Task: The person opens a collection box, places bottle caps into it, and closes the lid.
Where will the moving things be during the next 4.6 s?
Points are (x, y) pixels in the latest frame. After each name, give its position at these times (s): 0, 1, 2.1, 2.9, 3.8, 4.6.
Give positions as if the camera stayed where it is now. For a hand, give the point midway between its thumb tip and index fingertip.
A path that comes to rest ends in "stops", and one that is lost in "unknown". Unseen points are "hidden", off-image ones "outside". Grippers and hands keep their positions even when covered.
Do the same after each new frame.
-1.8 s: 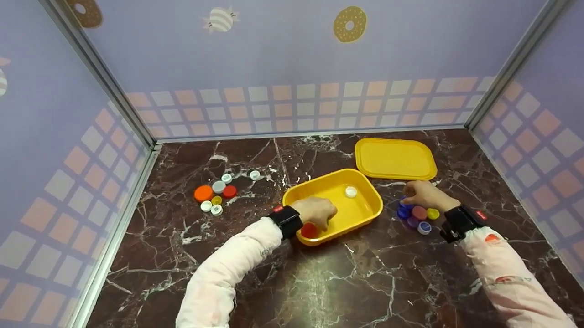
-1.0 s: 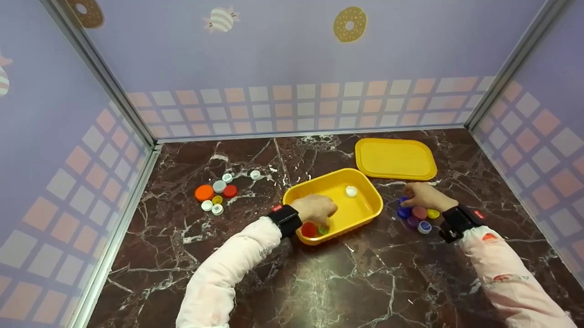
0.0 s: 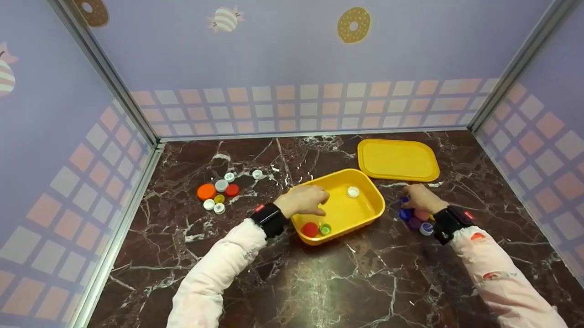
large blue bottle cap: (405, 200) (396, 182) (366, 191) (364, 206) (362, 214) (362, 214)
left hand: (319, 206) (291, 190) (264, 203) (264, 207) (263, 212) (254, 238)
right hand: (398, 199) (390, 181) (358, 190) (356, 203) (353, 194) (361, 180)

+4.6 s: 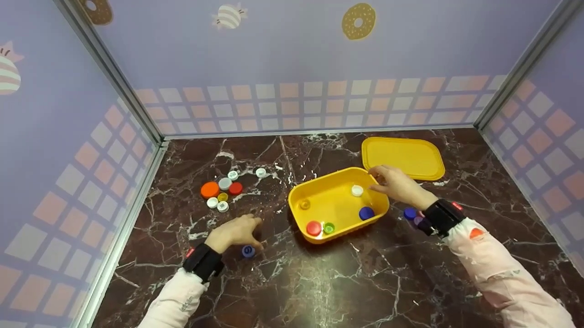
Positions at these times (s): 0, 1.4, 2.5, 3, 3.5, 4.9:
blue bottle cap with white ring: (248, 251) (252, 247) (266, 214) (289, 197) (305, 205) (305, 218)
left hand: (257, 236) (250, 244) (264, 212) (288, 195) (302, 203) (307, 207)
right hand: (365, 178) (393, 178) (395, 183) (397, 184) (400, 184) (400, 197)

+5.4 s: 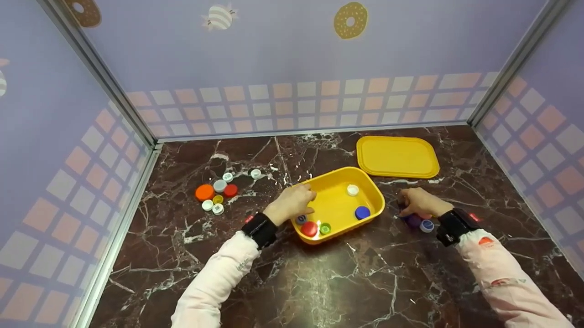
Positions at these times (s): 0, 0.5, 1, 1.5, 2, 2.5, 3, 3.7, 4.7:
small dark blue bottle cap: (404, 210) (403, 207) (400, 193) (397, 186) (383, 179) (367, 185) (361, 193) (359, 198) (359, 198)
left hand: (309, 204) (305, 201) (296, 196) (273, 187) (256, 200) (250, 208) (253, 208) (255, 206) (233, 192)
right hand: (396, 205) (394, 203) (392, 193) (390, 185) (376, 178) (360, 184) (353, 193) (354, 194) (361, 184)

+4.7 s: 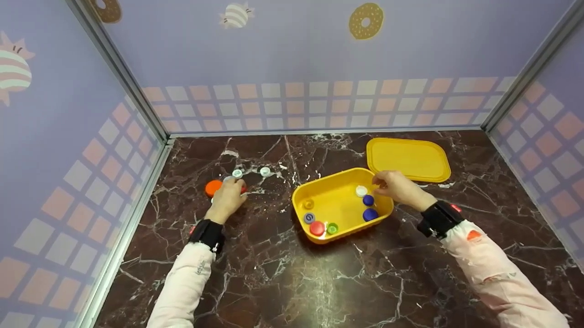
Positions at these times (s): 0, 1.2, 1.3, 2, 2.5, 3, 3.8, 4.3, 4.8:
red bottle cap: (244, 189) (244, 189) (244, 189) (249, 188) (250, 186) (263, 172) (313, 180) (327, 194) (329, 198)
left hand: (242, 189) (243, 184) (244, 184) (246, 184) (248, 183) (263, 169) (311, 179) (325, 193) (326, 195)
right hand: (370, 185) (396, 185) (398, 186) (402, 192) (404, 197) (407, 197) (412, 200) (414, 200) (418, 201)

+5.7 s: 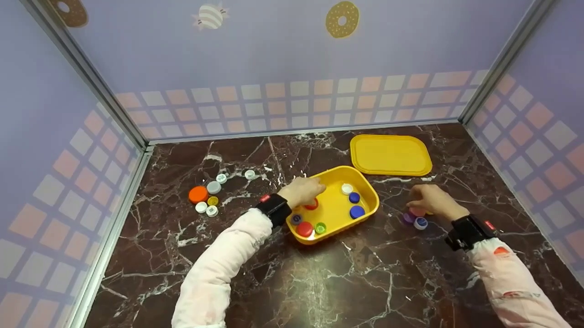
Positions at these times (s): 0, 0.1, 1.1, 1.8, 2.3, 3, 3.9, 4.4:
yellow bottle cap: hidden hidden (428, 209) (425, 202) (414, 193) (389, 184) (356, 177) (341, 186)
left hand: (312, 195) (311, 195) (310, 189) (302, 180) (285, 175) (260, 187) (259, 206) (262, 210)
right hand: (406, 198) (411, 198) (420, 203) (421, 198) (408, 190) (383, 182) (351, 179) (336, 184)

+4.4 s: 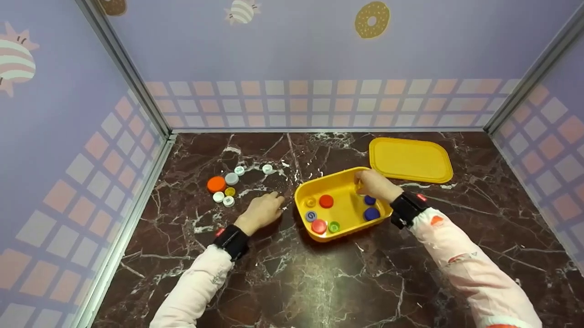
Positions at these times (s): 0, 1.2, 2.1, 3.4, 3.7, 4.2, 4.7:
yellow bottle cap: (359, 187) (349, 194) stops
white bottle cap: (229, 201) (229, 201) hidden hidden hidden (269, 173) hidden
left hand: (278, 204) (267, 199) (231, 196) (241, 188) (250, 184) (267, 181) (293, 179)
right hand: (353, 185) (351, 183) (358, 182) (382, 173) (391, 174) (404, 181) (414, 188)

